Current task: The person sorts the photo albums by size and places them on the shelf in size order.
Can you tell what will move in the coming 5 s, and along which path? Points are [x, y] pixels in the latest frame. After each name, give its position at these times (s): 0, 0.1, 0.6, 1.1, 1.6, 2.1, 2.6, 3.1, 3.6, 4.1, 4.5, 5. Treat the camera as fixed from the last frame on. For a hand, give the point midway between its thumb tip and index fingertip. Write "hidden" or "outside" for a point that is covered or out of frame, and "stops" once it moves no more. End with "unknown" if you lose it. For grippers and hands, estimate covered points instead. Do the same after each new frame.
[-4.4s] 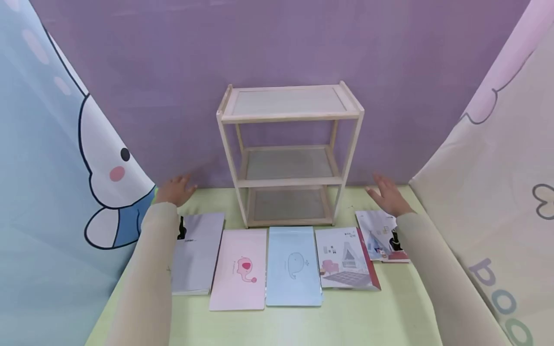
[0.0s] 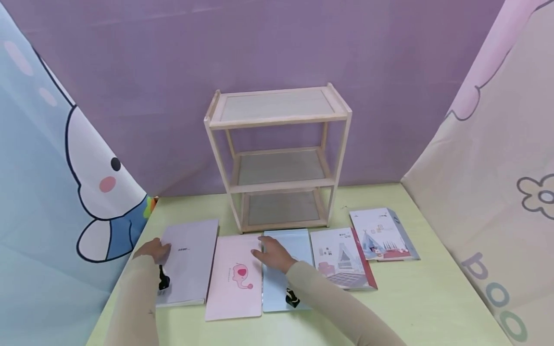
right hand: [253, 246] [250, 246] [242, 250] [227, 255] [216, 256] [213, 257] [207, 262] [208, 260] [208, 262] stops

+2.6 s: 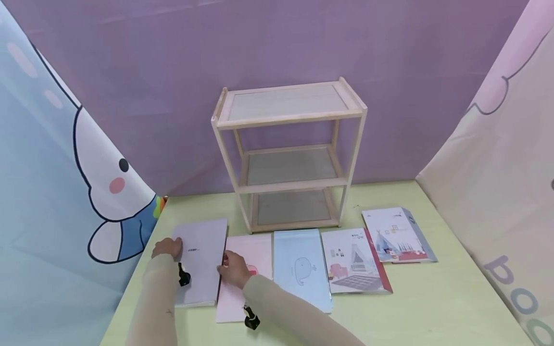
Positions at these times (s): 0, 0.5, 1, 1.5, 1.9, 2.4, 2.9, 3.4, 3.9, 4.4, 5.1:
left hand: [171, 245] [173, 245] [169, 246] [166, 247] [164, 248] [164, 249] [164, 248] [166, 247] [164, 249] [161, 248] [160, 248]

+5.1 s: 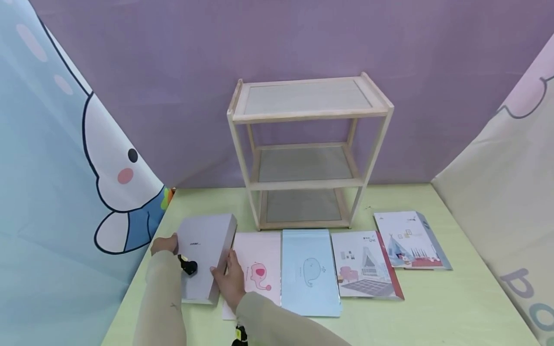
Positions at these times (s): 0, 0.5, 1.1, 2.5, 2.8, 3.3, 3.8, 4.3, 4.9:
large pale lavender photo album: [197, 258] [196, 255] [199, 260] [210, 259] [214, 260] [214, 261] [215, 260] [215, 257] [222, 250]
left hand: [167, 241] [167, 242] [172, 241] [196, 242] [197, 246] [196, 248] [194, 245] [194, 240] [196, 230]
right hand: [220, 257] [213, 261] [212, 264] [228, 265] [234, 264] [237, 263] [238, 262] [236, 259] [246, 254]

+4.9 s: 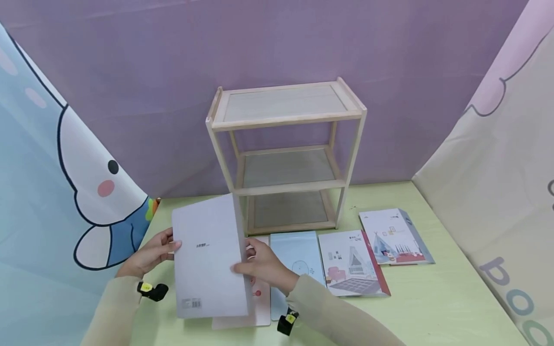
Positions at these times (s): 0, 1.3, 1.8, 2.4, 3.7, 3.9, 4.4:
large pale lavender photo album: [209, 258] [258, 251] [274, 246] [287, 225] [295, 190] [296, 184] [296, 173]
left hand: [182, 239] [219, 229] [230, 223] [235, 204] [238, 172] [238, 167] [238, 157]
right hand: [232, 259] [289, 249] [307, 245] [322, 231] [332, 200] [334, 195] [336, 182]

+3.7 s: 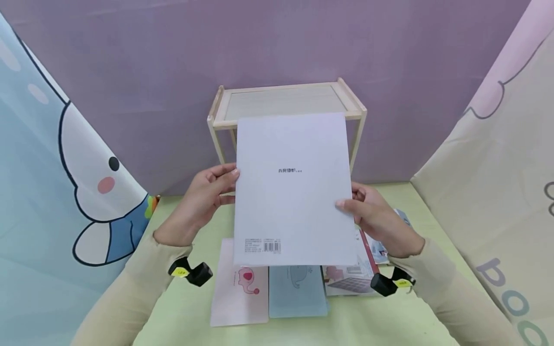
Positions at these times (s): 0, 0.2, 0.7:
large pale lavender photo album: [294, 188] [296, 183] [296, 171]
left hand: [238, 171] [239, 166] [239, 155]
right hand: [331, 199] [333, 194] [335, 181]

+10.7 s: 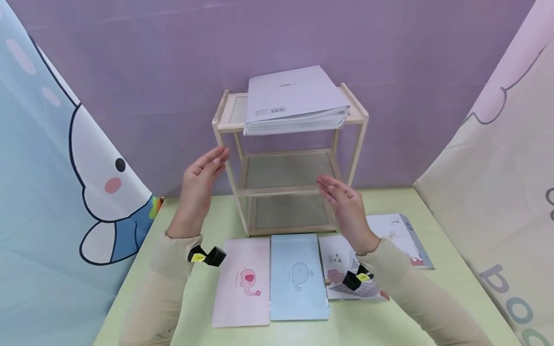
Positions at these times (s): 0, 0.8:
left hand: [218, 151] [224, 185]
right hand: [324, 182] [298, 220]

